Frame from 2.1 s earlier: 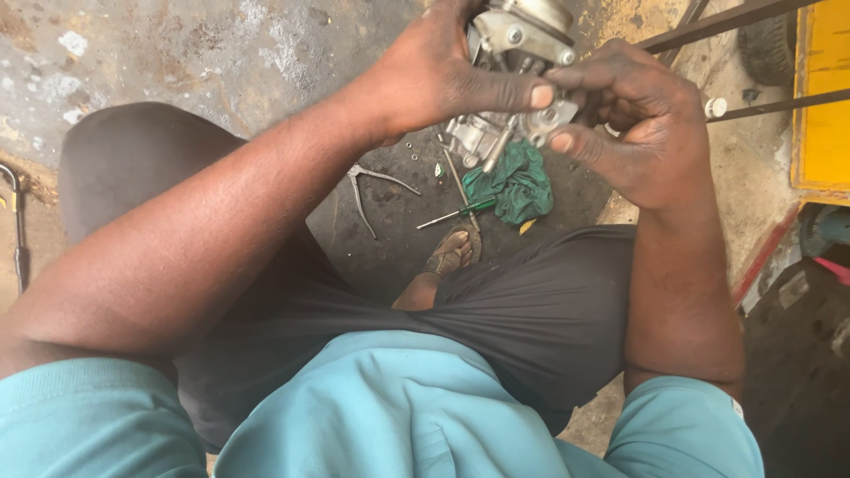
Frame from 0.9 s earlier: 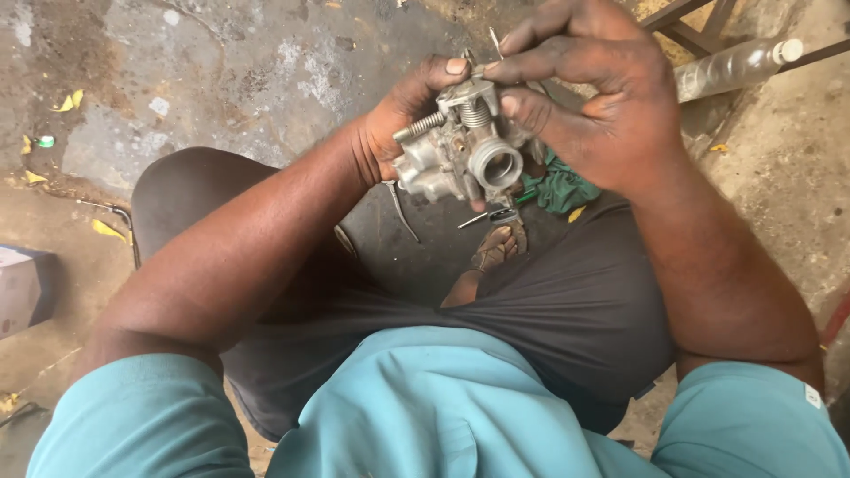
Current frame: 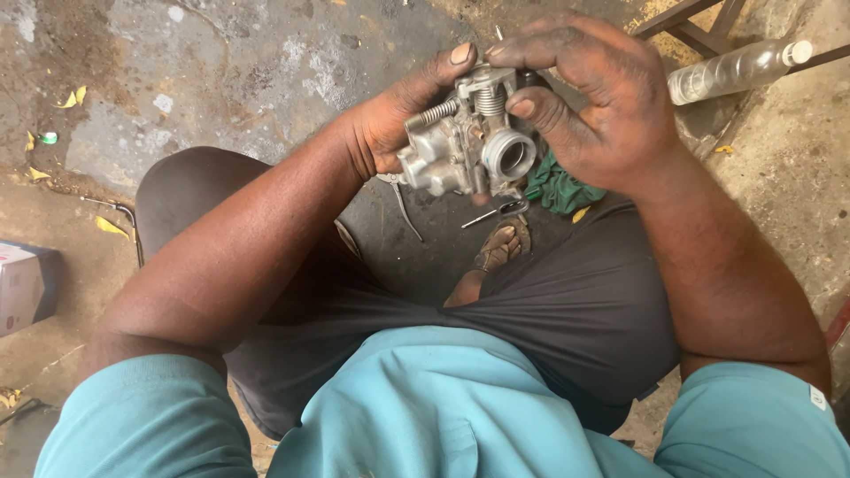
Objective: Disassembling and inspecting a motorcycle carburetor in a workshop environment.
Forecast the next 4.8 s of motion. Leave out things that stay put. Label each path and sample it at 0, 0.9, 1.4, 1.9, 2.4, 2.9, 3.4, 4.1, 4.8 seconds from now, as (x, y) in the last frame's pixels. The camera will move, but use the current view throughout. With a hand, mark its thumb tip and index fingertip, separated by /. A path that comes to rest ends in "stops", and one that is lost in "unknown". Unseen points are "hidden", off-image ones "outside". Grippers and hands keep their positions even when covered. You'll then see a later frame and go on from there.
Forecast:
silver metal carburetor: (473, 141) (479, 150) (485, 158) (488, 165) (485, 172) (487, 170) (491, 150) (396, 122) (392, 90)
small metal throttle pulley lever: (487, 78) (493, 85) (509, 81) (521, 96) (512, 98) (514, 109) (564, 25) (475, 47) (465, 48)
left hand: (455, 47)/(512, 101) (482, 124)/(514, 99) (490, 120)/(523, 103) (485, 125)/(522, 121) (480, 130)/(522, 125) (483, 132)/(515, 113) (475, 105)/(513, 110) (408, 168)/(383, 74) (403, 159)/(412, 112)
right hand: (515, 106)/(509, 64) (518, 111)/(506, 74) (537, 91)/(528, 70) (554, 107)/(544, 92) (541, 113)/(523, 90) (549, 121)/(515, 96) (593, 43)/(562, 31) (497, 67)/(485, 29) (482, 65)/(470, 21)

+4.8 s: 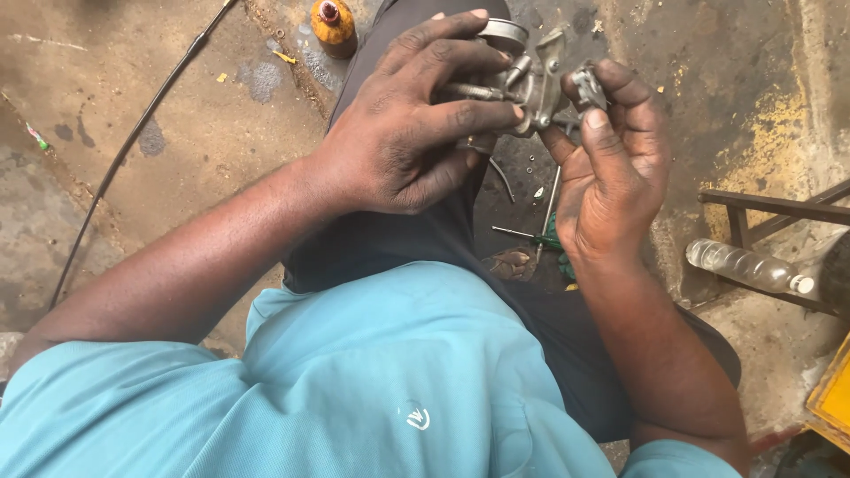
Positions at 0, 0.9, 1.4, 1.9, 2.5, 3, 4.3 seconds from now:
silver metal carburetor: (507, 82) (482, 79) (480, 79) (477, 77) (461, 83) (454, 85) (447, 85)
small metal throttle pulley lever: (587, 90) (533, 65) (529, 74) (527, 79) (510, 74) (516, 63) (500, 69)
left hand: (471, 148)/(513, 115) (474, 133)/(480, 103) (481, 136)/(488, 102) (472, 125)/(479, 90) (458, 112)/(464, 80) (458, 111)/(462, 79) (453, 100)/(459, 70)
right hand: (591, 116)/(608, 71) (540, 107)/(549, 68) (538, 115)/(549, 86) (529, 112)/(523, 47) (530, 90)/(500, 56) (533, 76)/(516, 39) (513, 82)/(487, 56)

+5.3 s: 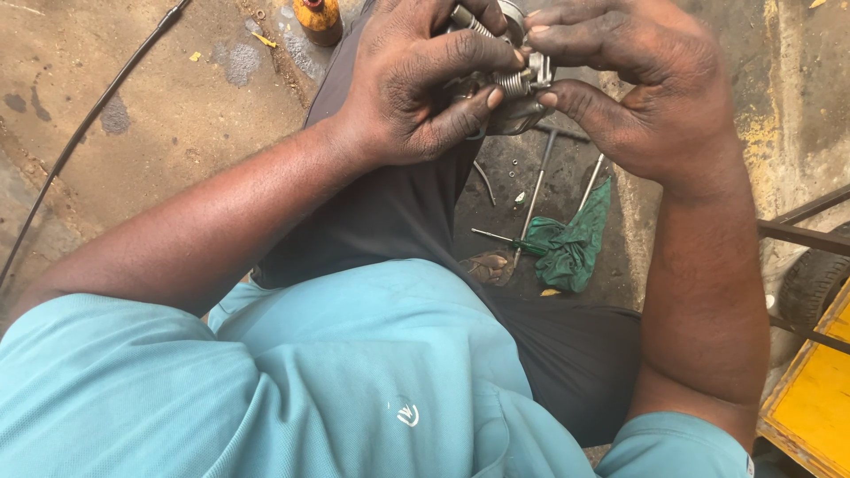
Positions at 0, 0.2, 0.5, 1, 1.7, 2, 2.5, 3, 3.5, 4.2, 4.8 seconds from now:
silver metal carburetor: (491, 73) (489, 74) (491, 71) (494, 69) (499, 65) (501, 64) (501, 67) (499, 65) (503, 80) (533, 84) (540, 79)
small metal throttle pulley lever: (539, 69) (537, 67) (538, 66) (587, 24) (571, 122) (569, 127) (613, 98) (589, 120) (600, 117) (610, 93) (599, 27)
left hand: (498, 91)/(506, 63) (506, 107)/(505, 55) (509, 91)/(508, 50) (504, 79)/(506, 48) (514, 91)/(508, 46) (516, 73)/(516, 44) (511, 78)/(523, 54) (503, 80)/(521, 34) (523, 111)/(518, 56) (537, 81)/(524, 56) (535, 91)/(524, 55)
right hand: (542, 96)/(547, 52) (538, 98)/(543, 51) (539, 97)/(542, 45) (585, 54)/outside (522, 89)/(535, 88) (534, 88)/(545, 92) (540, 96)/(553, 79) (520, 108)/(538, 83) (533, 97)/(549, 79) (541, 72)/(563, 70) (594, 51)/outside

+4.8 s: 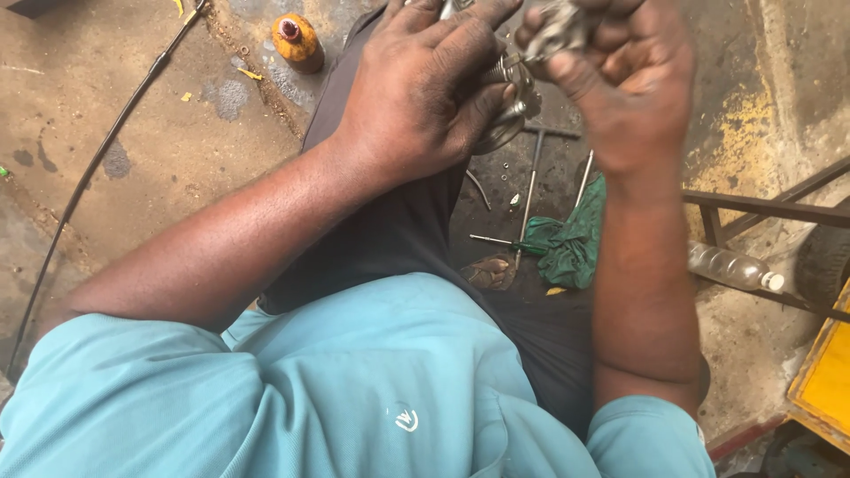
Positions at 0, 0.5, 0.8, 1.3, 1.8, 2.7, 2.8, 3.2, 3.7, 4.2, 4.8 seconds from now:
silver metal carburetor: (502, 82) (489, 86) (485, 86) (482, 88) (479, 93) (473, 101) (472, 101) (470, 105) (470, 116) stops
small metal throttle pulley lever: (554, 29) (528, 50) (520, 50) (515, 59) (513, 60) (508, 55) (503, 54) (494, 61) (509, 52) stops
left hand: (499, 94)/(484, 61) (495, 92)/(475, 61) (493, 96)/(486, 44) (493, 96)/(493, 29) (499, 104)/(495, 38) (479, 90)/(476, 59) (477, 90)/(480, 60) (478, 92)/(482, 57) (489, 80)/(480, 57) (498, 67)/(495, 55) (491, 70)/(487, 61)
right hand: (551, 52)/outside (526, 67)/(555, 52) (523, 73)/(545, 53) (510, 94)/(530, 30) (522, 96)/(526, 24) (520, 60)/(520, 64) (518, 56)/(517, 57) (509, 75)/(511, 48) (524, 72)/(524, 51) (529, 48)/(527, 47) (510, 24)/(507, 40)

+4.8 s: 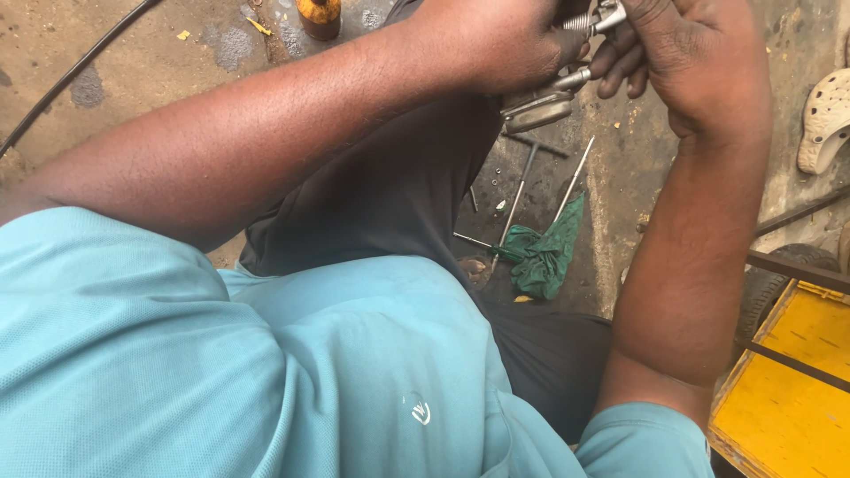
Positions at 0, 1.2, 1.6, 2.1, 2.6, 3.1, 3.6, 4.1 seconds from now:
silver metal carburetor: (542, 82) (544, 85) (542, 87) (534, 89) (530, 84) (531, 72) (530, 65) (590, 58)
small metal throttle pulley lever: (610, 16) (609, 23) (607, 41) (593, 54) (584, 59) (569, 74) (575, 80) (600, 81)
left hand: (581, 38)/(574, 30) (588, 46)/(581, 29) (576, 73)/(581, 22) (569, 87)/(582, 35) (557, 92)/(566, 43) (540, 107)/(548, 9) (515, 112)/outside (576, 111)/outside
right hand: outside/(610, 8) (600, 47)/(606, 18) (612, 76)/(616, 32) (594, 92)/(617, 41) (581, 98)/(605, 37) (577, 91)/(603, 54) (569, 124)/(609, 40) (587, 122)/(672, 44)

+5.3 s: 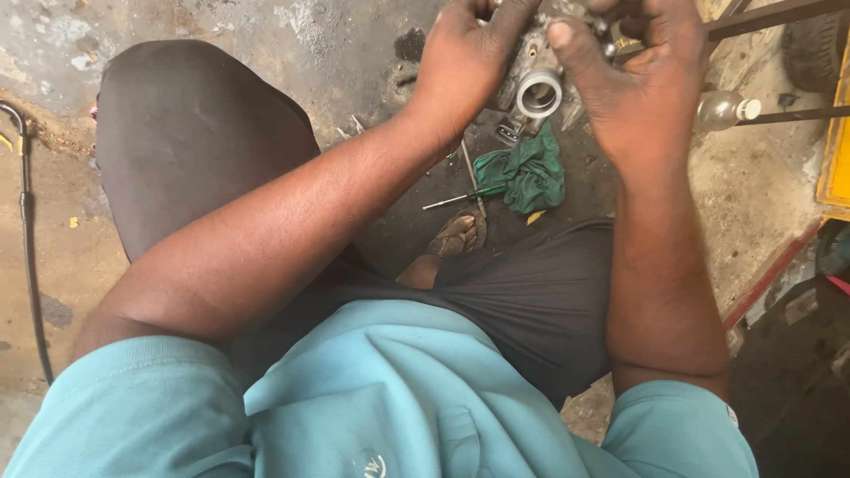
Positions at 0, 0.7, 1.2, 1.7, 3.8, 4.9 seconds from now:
silver metal carburetor: (542, 66) (543, 71) (526, 48) (528, 51) hidden (560, 54)
small metal throttle pulley lever: (564, 13) (572, 30) hidden hidden hidden hidden
left hand: outside/(513, 18) (516, 0)/(507, 17) outside/(485, 10) outside/(519, 10) (453, 101)/(447, 101) (526, 11)/(517, 24)
right hand: (571, 41)/(612, 8) (574, 58)/(599, 15) (578, 48)/outside (564, 97)/(580, 49) unknown

